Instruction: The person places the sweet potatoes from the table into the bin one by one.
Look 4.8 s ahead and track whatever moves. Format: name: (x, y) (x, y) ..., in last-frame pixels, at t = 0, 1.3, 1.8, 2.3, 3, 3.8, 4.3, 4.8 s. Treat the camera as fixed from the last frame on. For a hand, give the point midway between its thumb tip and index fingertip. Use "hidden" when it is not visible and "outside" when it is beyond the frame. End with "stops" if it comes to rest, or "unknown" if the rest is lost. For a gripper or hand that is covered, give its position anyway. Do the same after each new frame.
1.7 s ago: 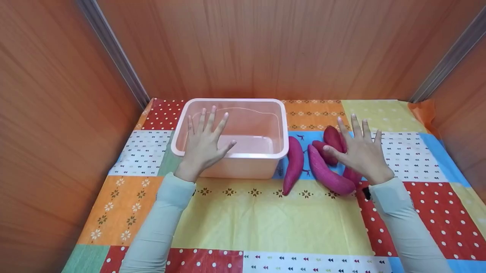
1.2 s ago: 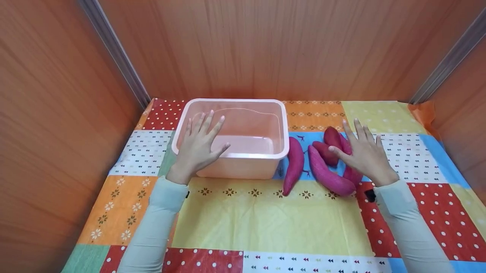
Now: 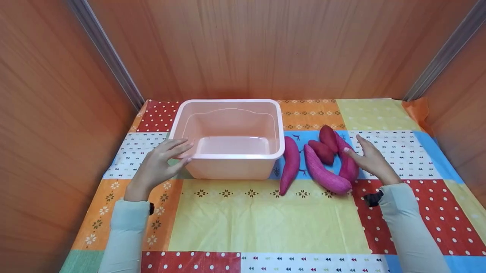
right hand: (348, 142) (352, 156) (350, 158) (349, 158) (350, 158) (353, 158) (356, 156) (358, 154)

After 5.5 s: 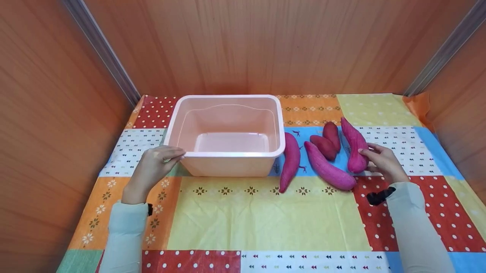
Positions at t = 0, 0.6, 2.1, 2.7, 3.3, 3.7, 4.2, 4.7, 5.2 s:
bumpy pointed purple sweet potato: (357, 144) (355, 139) (339, 120) (332, 114) (325, 107) (315, 105) (300, 105) (286, 107) (276, 107)
right hand: (360, 145) (358, 139) (342, 120) (334, 113) (326, 107) (317, 105) (300, 106) (288, 107) (277, 107)

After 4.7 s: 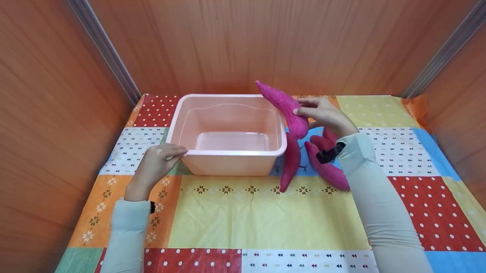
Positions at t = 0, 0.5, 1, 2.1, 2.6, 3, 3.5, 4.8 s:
bumpy pointed purple sweet potato: (288, 107) (277, 107) (269, 108) (254, 111) (247, 114) (245, 117) (242, 120) (245, 138)
right hand: (289, 107) (279, 107) (269, 109) (254, 110) (248, 112) (245, 116) stops

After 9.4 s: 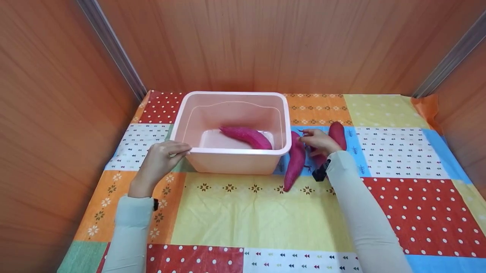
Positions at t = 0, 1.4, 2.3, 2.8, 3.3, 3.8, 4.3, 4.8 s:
smooth tapered purple sweet potato: (296, 160) (296, 160) (295, 160) (296, 160) (296, 161) (297, 160) (300, 156) (303, 152)
right hand: (296, 135) (294, 143) (294, 144) (293, 144) (294, 145) (296, 143) (298, 140) (300, 137)

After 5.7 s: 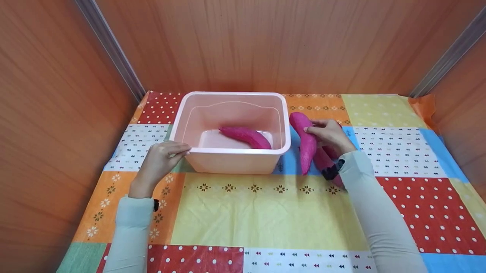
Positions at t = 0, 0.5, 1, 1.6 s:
smooth tapered purple sweet potato: (308, 141) (310, 135) (311, 131) (311, 126)
right hand: (303, 125) (305, 119) (306, 115) (305, 109)

